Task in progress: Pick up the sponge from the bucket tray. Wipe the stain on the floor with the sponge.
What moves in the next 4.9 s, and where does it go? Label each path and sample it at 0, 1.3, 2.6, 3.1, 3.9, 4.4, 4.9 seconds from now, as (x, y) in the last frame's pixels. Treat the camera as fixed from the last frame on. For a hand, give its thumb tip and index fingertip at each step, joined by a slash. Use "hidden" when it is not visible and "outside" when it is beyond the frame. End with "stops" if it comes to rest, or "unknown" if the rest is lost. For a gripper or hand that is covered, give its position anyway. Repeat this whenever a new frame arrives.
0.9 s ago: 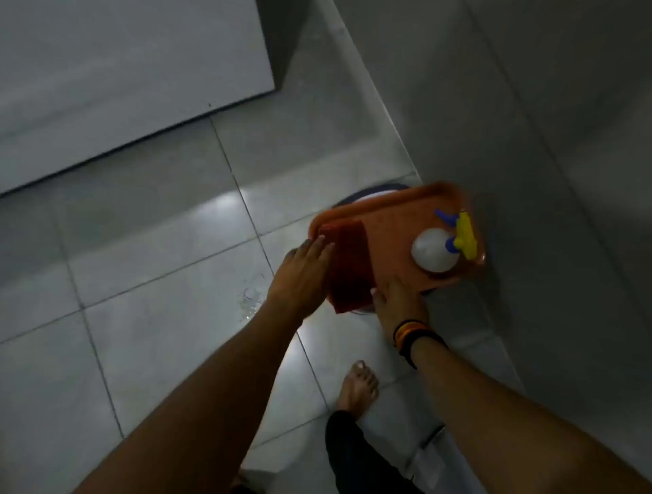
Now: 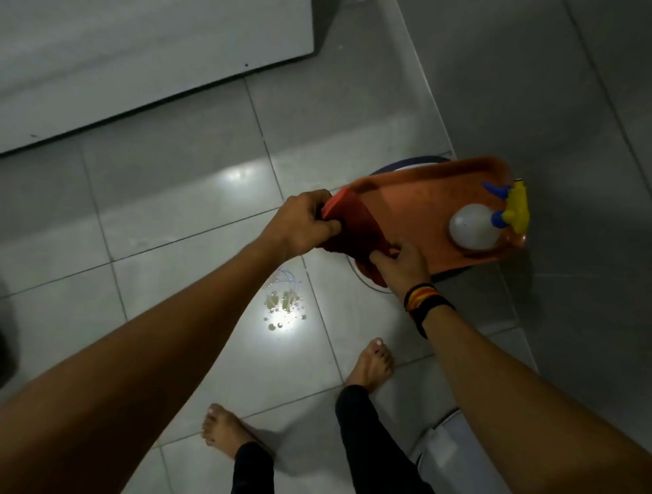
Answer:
red rectangular sponge: (359, 232) (304, 341) (291, 274) (287, 266) (247, 278) (271, 300) (289, 348)
left hand: (336, 226)/(337, 215) (263, 359)/(226, 346) (253, 319)/(211, 298) (254, 318)/(209, 298) (252, 319)/(205, 298) (253, 325)/(206, 297) (260, 363)/(225, 334)
right hand: (372, 254)/(377, 251) (304, 340)/(317, 317) (283, 268)/(297, 252) (279, 260)/(291, 243) (242, 280)/(237, 262) (265, 301)/(265, 280) (300, 330)/(308, 311)

